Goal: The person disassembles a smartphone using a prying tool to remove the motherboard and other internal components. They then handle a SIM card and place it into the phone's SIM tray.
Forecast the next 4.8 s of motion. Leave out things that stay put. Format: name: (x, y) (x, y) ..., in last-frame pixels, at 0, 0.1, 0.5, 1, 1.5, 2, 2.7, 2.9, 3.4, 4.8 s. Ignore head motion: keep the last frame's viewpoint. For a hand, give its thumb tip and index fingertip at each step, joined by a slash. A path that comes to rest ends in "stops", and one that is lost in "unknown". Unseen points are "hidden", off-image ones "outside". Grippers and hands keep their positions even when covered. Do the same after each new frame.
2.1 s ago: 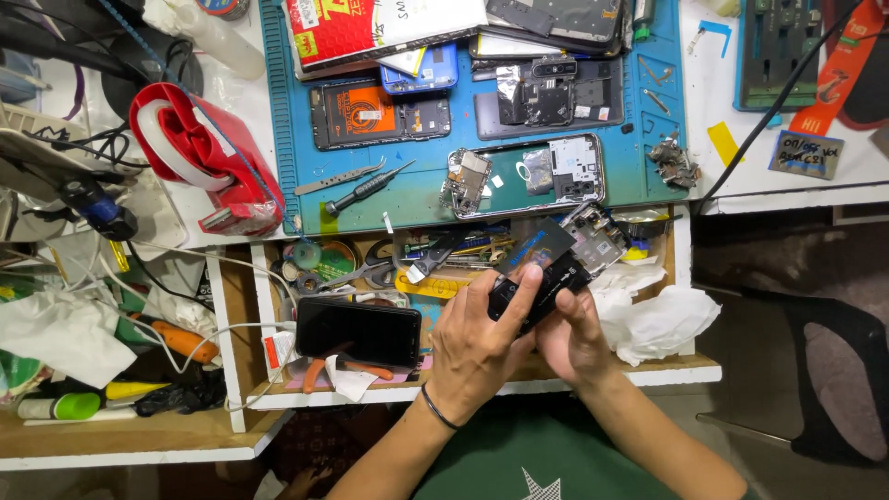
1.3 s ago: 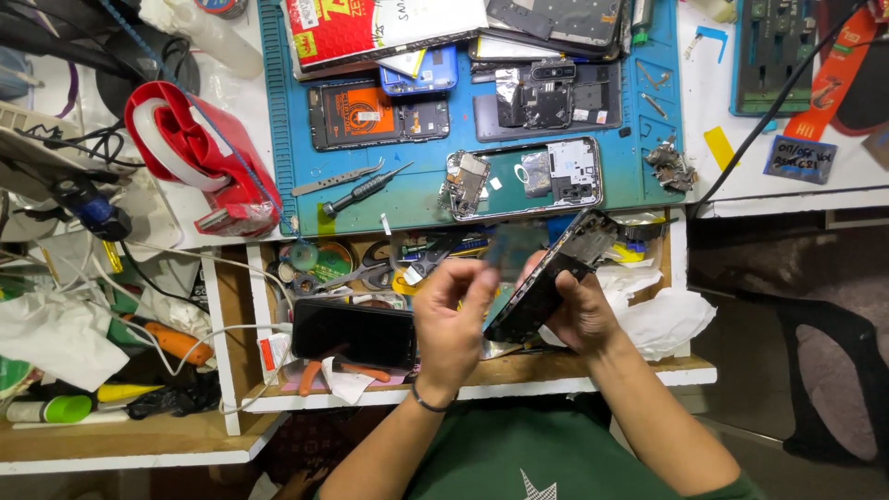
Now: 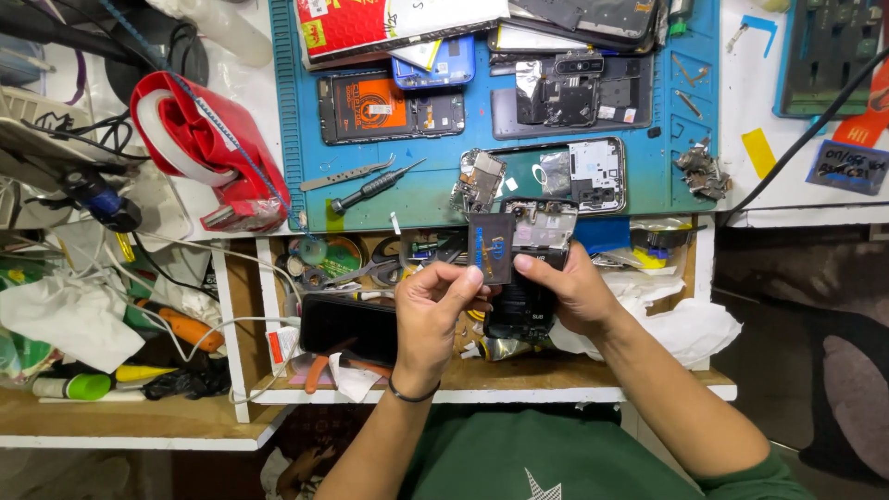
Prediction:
opened smartphone with black battery: (531, 272) (533, 271) (541, 267) (545, 265) (547, 265) (547, 265) (549, 263) (550, 266) (550, 268) (521, 282)
small grey anti-static packet with blue print: (490, 249) (490, 249) (491, 250) (489, 258) (480, 261) (491, 258) (491, 256) (504, 257) (515, 258) (515, 287)
left hand: (480, 272)/(481, 281) (477, 272)/(477, 282) (477, 273)/(474, 286) (473, 277)/(464, 293) (463, 280)/(449, 298) (474, 277)/(460, 292) (477, 273)/(479, 286) (489, 274)/(490, 286) (499, 275)/(497, 286) (477, 313)/(467, 297)
right hand: (512, 258)/(507, 237) (516, 255)/(509, 236) (524, 252)/(514, 232) (532, 253)/(521, 232) (534, 251)/(521, 235) (536, 248)/(519, 235) (538, 243)/(524, 232) (536, 243)/(522, 232) (535, 250)/(522, 238) (521, 295)/(513, 301)

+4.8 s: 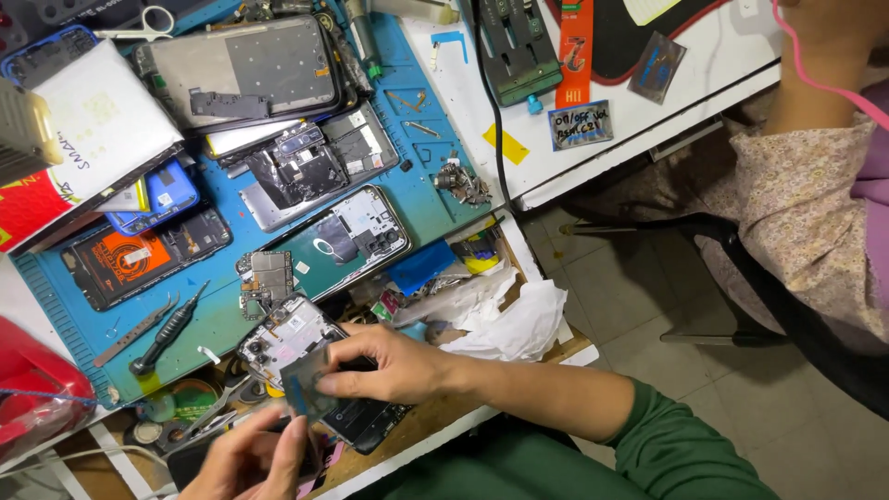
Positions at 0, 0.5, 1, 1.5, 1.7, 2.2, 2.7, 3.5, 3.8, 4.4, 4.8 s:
opened smartphone with black battery: (322, 372) (295, 360) (310, 391) (331, 384) (331, 394) (294, 404) (327, 387) (370, 414) (376, 412) (383, 376) (394, 370)
small grey anti-static packet with blue print: (311, 385) (298, 393) (300, 408) (350, 465) (534, 289) (583, 79) stops
left hand: (295, 422)/(282, 408) (495, 352)/(492, 348) (247, 463)/(272, 385) (282, 426)/(317, 383) (268, 436)/(316, 371) (229, 456)/(273, 379) (265, 431)/(306, 360) (308, 424)/(357, 358) (318, 423)/(366, 359) (335, 447)/(365, 368) (375, 464)/(380, 388)
right hand: (322, 388)/(325, 393) (322, 403)/(333, 408) (316, 408)/(317, 410) (363, 454)/(351, 457) (541, 291)/(525, 293) (617, 69)/(635, 100) (443, 347)/(417, 327) (344, 441)/(327, 402) (360, 446)/(315, 380) (393, 382)/(341, 337) (404, 359)/(362, 335)

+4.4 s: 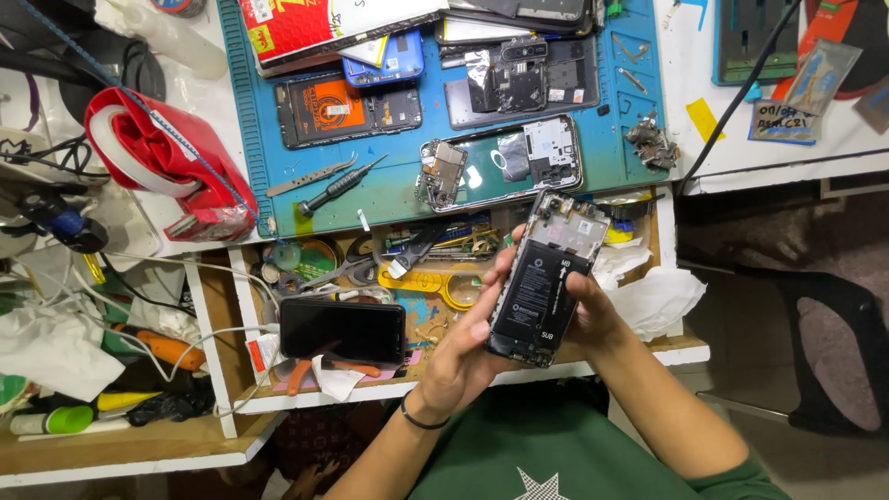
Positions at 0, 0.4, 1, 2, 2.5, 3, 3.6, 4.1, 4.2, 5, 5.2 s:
opened smartphone with black battery: (547, 279) (556, 279) (560, 283) (548, 213) (530, 227) (525, 235) (531, 229) (531, 234) (533, 234) (532, 229) (525, 228)
left hand: (487, 324)/(517, 272) (520, 351)/(531, 292) (546, 373)/(539, 299) (444, 267)/(447, 236) (470, 272)/(466, 231) (474, 289)/(484, 265) (481, 282)/(488, 249) (488, 288)/(491, 255) (492, 295)/(496, 263) (477, 280)/(482, 255) (470, 282)/(474, 258)
right hand: (570, 282)/(513, 235) (573, 271)/(525, 243) (571, 269)/(531, 245) (555, 205)/(498, 166) (543, 221)/(489, 181) (547, 229)/(475, 188) (540, 238)/(473, 184) (534, 244)/(475, 193) (534, 241)/(478, 199) (546, 241)/(481, 170) (548, 236)/(480, 171)

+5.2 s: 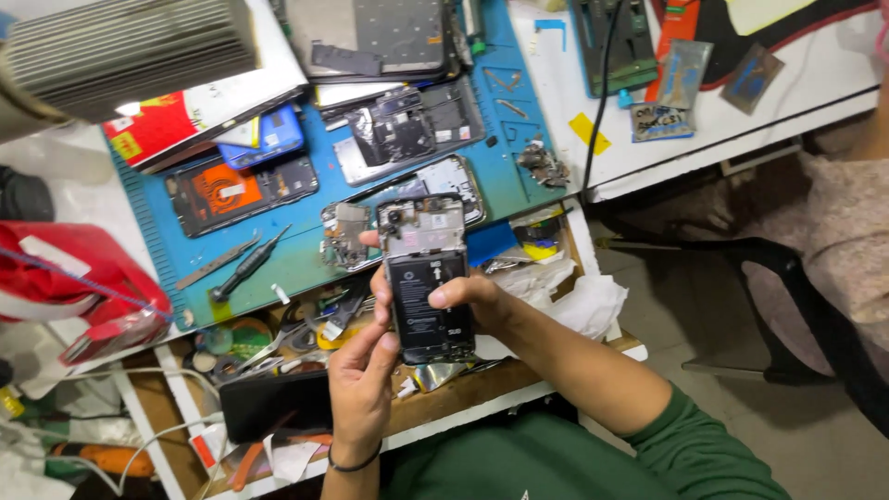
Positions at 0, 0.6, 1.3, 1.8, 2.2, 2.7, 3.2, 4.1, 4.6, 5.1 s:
opened smartphone with black battery: (428, 279) (436, 264) (444, 272) (443, 268) (457, 253) (431, 286) (456, 263) (500, 223) (502, 221) (531, 219)
metal tweezers: (217, 262) (217, 262) (217, 262) (235, 251) (226, 239) (380, 313) (241, 267) (201, 262) stops
left hand: (392, 338)/(395, 311) (398, 326)/(397, 297) (401, 332)/(406, 320) (213, 277)/(220, 255) (212, 255)/(209, 246) (379, 326)/(379, 323) (275, 280)/(272, 270) (361, 351)/(365, 339) (347, 327)/(355, 321) (428, 354)/(434, 360)
right hand: (432, 297)/(364, 238) (447, 274)/(377, 221) (449, 286)/(386, 234) (461, 283)/(389, 225) (473, 260)/(407, 198) (437, 306)/(382, 227) (469, 278)/(410, 203) (524, 229)/(469, 154) (528, 225)/(470, 150) (566, 217)/(502, 149)

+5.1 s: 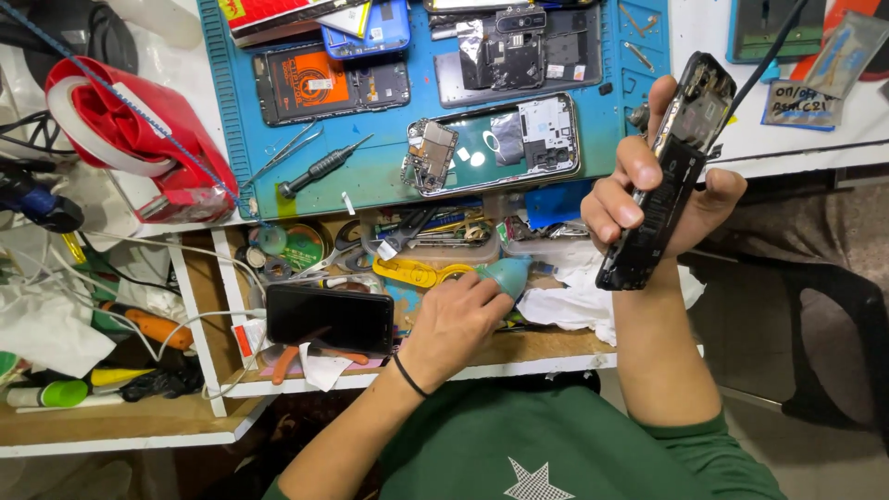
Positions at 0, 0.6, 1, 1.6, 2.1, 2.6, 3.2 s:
opened smartphone with black battery: (667, 172) (674, 182) (642, 188) (596, 206) (600, 198) (598, 200) (641, 183)
left hand: (486, 298)/(493, 304) (457, 282)/(476, 270) (436, 243)/(442, 249) (446, 232)/(452, 239) (441, 226)/(450, 225) (445, 226)/(452, 227) (385, 308)/(386, 291)
right hand: (709, 177)/(662, 84) (734, 184)/(678, 99) (685, 187)/(621, 109) (642, 189)/(552, 121) (646, 183)/(560, 114) (644, 186)/(559, 118) (681, 168)/(616, 101)

